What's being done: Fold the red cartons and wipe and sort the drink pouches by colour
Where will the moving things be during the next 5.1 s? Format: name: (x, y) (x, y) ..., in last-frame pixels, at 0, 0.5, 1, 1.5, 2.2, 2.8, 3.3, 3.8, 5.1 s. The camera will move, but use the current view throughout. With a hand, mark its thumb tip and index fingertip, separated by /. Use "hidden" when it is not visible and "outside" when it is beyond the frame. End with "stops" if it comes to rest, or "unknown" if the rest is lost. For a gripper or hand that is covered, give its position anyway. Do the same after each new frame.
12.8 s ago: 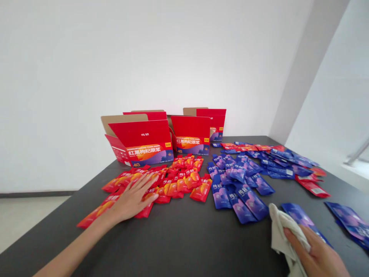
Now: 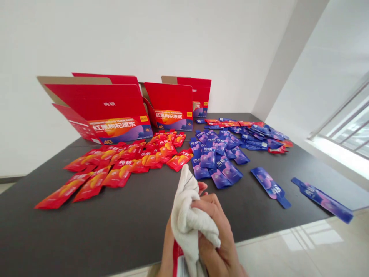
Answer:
white cloth: (190, 217) (183, 218) (241, 210) (202, 221) (221, 215) (188, 213) (199, 215) (201, 213) (220, 217)
red drink pouch: hidden hidden (184, 208) (185, 217) (173, 215) (170, 213) (177, 218) (181, 212) (144, 157)
right hand: (197, 241)/(186, 219) (191, 235)/(180, 217) (238, 210)/(228, 197) (206, 221)/(199, 206) (222, 206)/(216, 193) (197, 220)/(192, 203) (204, 213)/(198, 198) (205, 221)/(198, 201) (220, 210)/(214, 198)

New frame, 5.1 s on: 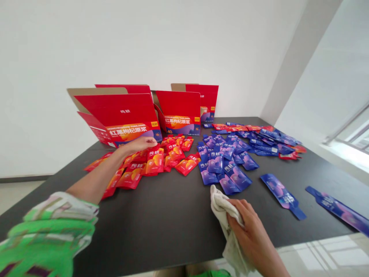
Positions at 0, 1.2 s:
white cloth: (228, 225) (272, 177)
red drink pouch: (154, 160) (171, 157)
left hand: (159, 139)/(157, 140) (206, 150)/(208, 147)

